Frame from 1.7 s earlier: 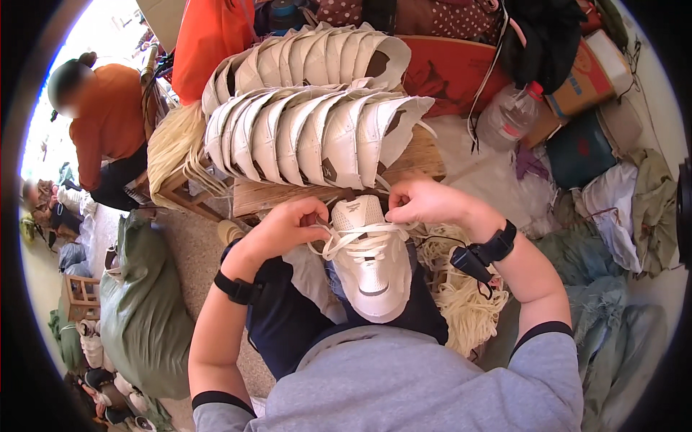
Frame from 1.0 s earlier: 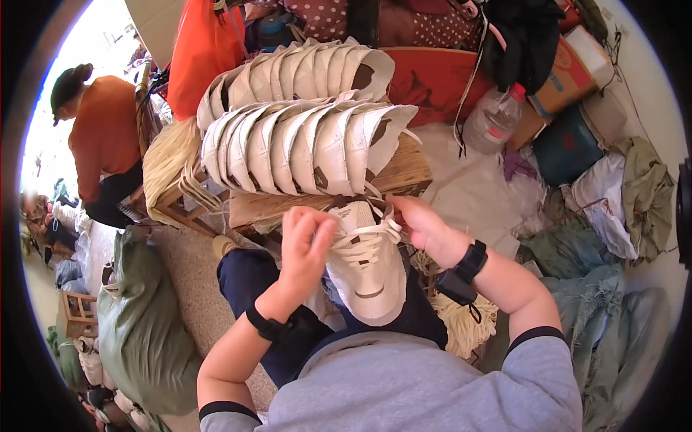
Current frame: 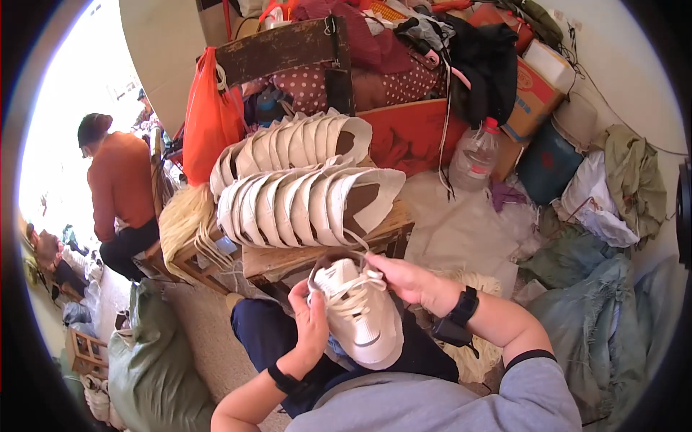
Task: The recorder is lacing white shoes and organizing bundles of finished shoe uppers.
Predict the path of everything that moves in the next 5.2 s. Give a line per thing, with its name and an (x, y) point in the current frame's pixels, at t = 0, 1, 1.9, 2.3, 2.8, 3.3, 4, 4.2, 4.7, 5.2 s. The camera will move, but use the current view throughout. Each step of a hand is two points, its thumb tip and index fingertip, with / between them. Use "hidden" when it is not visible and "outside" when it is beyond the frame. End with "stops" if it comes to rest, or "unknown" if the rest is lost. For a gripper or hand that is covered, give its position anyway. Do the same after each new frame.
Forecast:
white laced shoe upper: (359, 309) (463, 225) (416, 229) (414, 230) (406, 213) (383, 205) (352, 197) (349, 199) (362, 196) (359, 201)
nested stack of white shoe uppers: (305, 207) (305, 207) (305, 207) (305, 207) (305, 207) (302, 215) (285, 219) (283, 214) (289, 209) (292, 208)
left hand: (316, 293)/(309, 282) (344, 280)/(341, 260) (366, 256)/(365, 252) (366, 264)/(362, 254) (364, 273)/(362, 251) (249, 229)/(217, 213) (238, 236)/(213, 228) (225, 232)/(200, 220) (365, 246)/(367, 210) (346, 250)/(356, 235)
right hand: (368, 253)/(354, 270) (525, 248)/(454, 223) (382, 231)/(365, 235) (371, 233)/(370, 248) (381, 216)/(379, 218) (350, 220)/(344, 204) (315, 228)/(308, 213) (312, 231)/(305, 214) (333, 251)/(325, 239) (374, 245)/(371, 251)

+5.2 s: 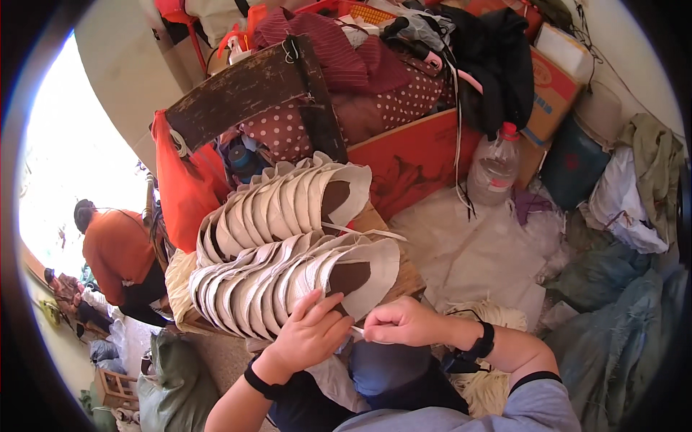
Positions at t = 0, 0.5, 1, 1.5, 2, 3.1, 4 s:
white laced shoe upper: (355, 276) (356, 274) (364, 275) (341, 266) (341, 278) (351, 290) (347, 289)
nested stack of white shoe uppers: (281, 207) (281, 207) (290, 203) (262, 209) (202, 242) (271, 210) (271, 204)
left hand: (344, 334)/(353, 318) (342, 331)/(346, 322) (342, 332)/(348, 323) (341, 298)/(343, 292) (314, 269)/(323, 266) (299, 224)/(310, 225) (297, 228)/(306, 222)
right hand: (372, 333)/(371, 336) (352, 214)/(349, 216) (341, 212)/(338, 211) (284, 161)/(292, 165) (284, 115)/(256, 103) (326, 242)/(326, 229) (305, 236)/(312, 229)

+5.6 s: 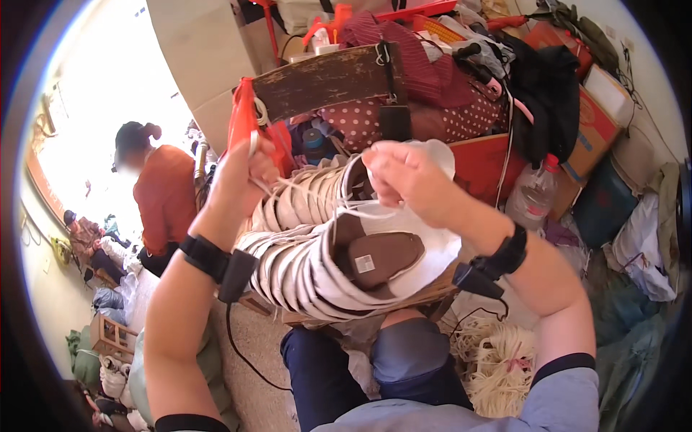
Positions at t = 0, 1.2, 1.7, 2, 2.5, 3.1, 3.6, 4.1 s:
white laced shoe upper: (387, 257) (399, 373) (414, 366) (410, 363) (410, 361) (414, 353) stops
nested stack of white shoe uppers: (314, 268) (321, 362) (327, 340) (323, 326) (324, 331) (331, 333) stops
nested stack of white shoe uppers: (324, 192) (408, 269) (385, 254) (382, 244) (383, 244) (395, 242) (394, 235) (393, 234)
left hand: (255, 134)/(262, 146) (372, 291)/(399, 272) (393, 317)/(404, 300) (400, 320)/(402, 301) (396, 322)/(393, 313) (383, 321)/(400, 319) (376, 301)/(392, 292) (378, 300)/(372, 301)
right hand: (369, 159)/(371, 177) (485, 324)/(504, 328) (526, 263)/(539, 307) (516, 278)/(528, 327) (526, 255)/(534, 298) (429, 401)/(436, 392) (395, 301)/(381, 287) (387, 303)/(387, 300)

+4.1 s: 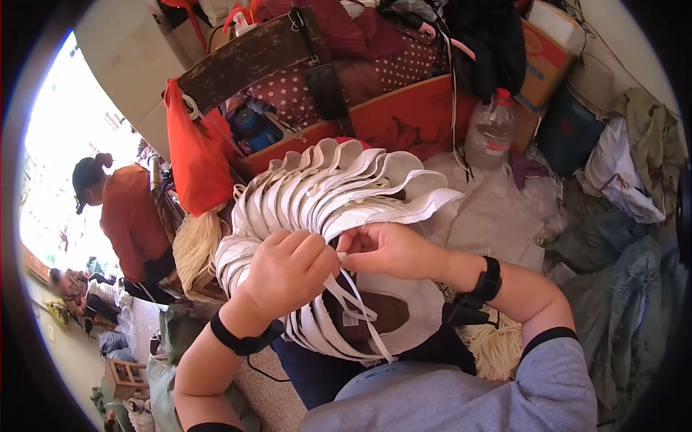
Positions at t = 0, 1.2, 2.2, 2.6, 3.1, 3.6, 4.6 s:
white laced shoe upper: (385, 311) (387, 309) (366, 321) (381, 317) (481, 282) (510, 230) hidden
nested stack of white shoe uppers: (292, 300) (301, 295) (287, 288) (283, 276) (444, 214) (490, 192) (407, 214)
nested stack of white shoe uppers: (330, 189) (329, 192) (335, 193) (347, 191) (513, 168) (541, 158) (447, 191)
left hand: (331, 261)/(322, 262) (285, 291)/(276, 292) (215, 279)/(235, 261) (186, 275)/(200, 260) (250, 283)/(253, 273) (267, 325)/(266, 322) (258, 324)/(257, 322)
right hand: (341, 262)/(342, 259) (394, 242)/(393, 245) (321, 256)/(331, 242) (357, 244)/(348, 233) (494, 211)/(483, 217) (522, 178)/(519, 177) (437, 225)/(435, 227)

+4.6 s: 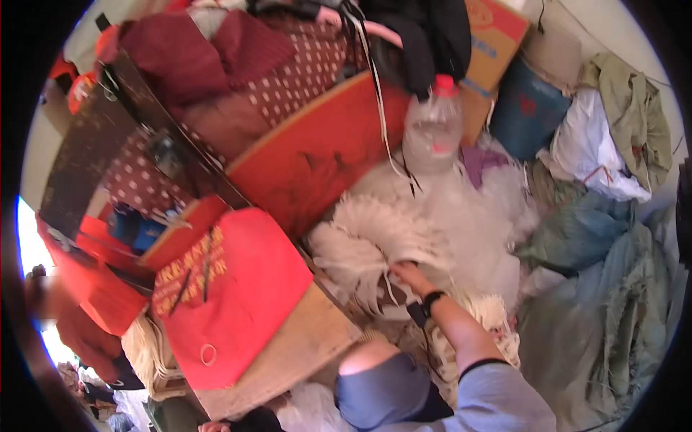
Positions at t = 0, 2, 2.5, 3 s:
nested stack of white shoe uppers: (351, 265) (286, 263) stops
nested stack of white shoe uppers: (395, 227) (300, 213) stops
left hand: (225, 429)/(225, 427) (187, 366)/(182, 370) (215, 415)/(213, 410) unknown
right hand: (390, 265)/(389, 264) (217, 18)/(229, 4) (189, 46)/(205, 26) (161, 29)/(172, 24)

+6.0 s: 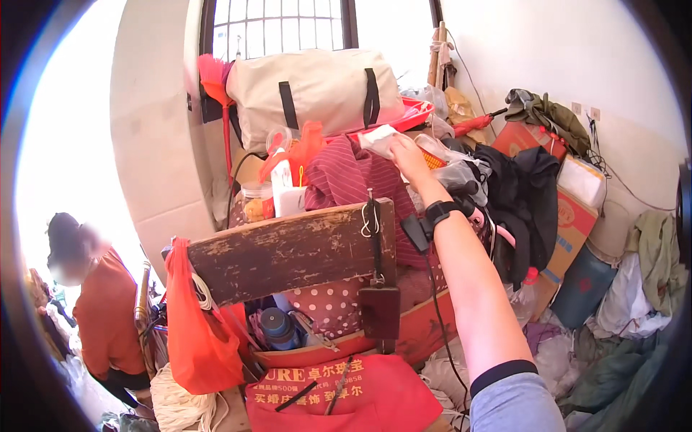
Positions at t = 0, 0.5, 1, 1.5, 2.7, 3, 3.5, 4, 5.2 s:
white tissue: (378, 139) (383, 143) outside hidden hidden hidden hidden hidden hidden
right hand: (387, 142)/(384, 138) (408, 128)/(402, 129) (362, 430)/(355, 415) outside unknown

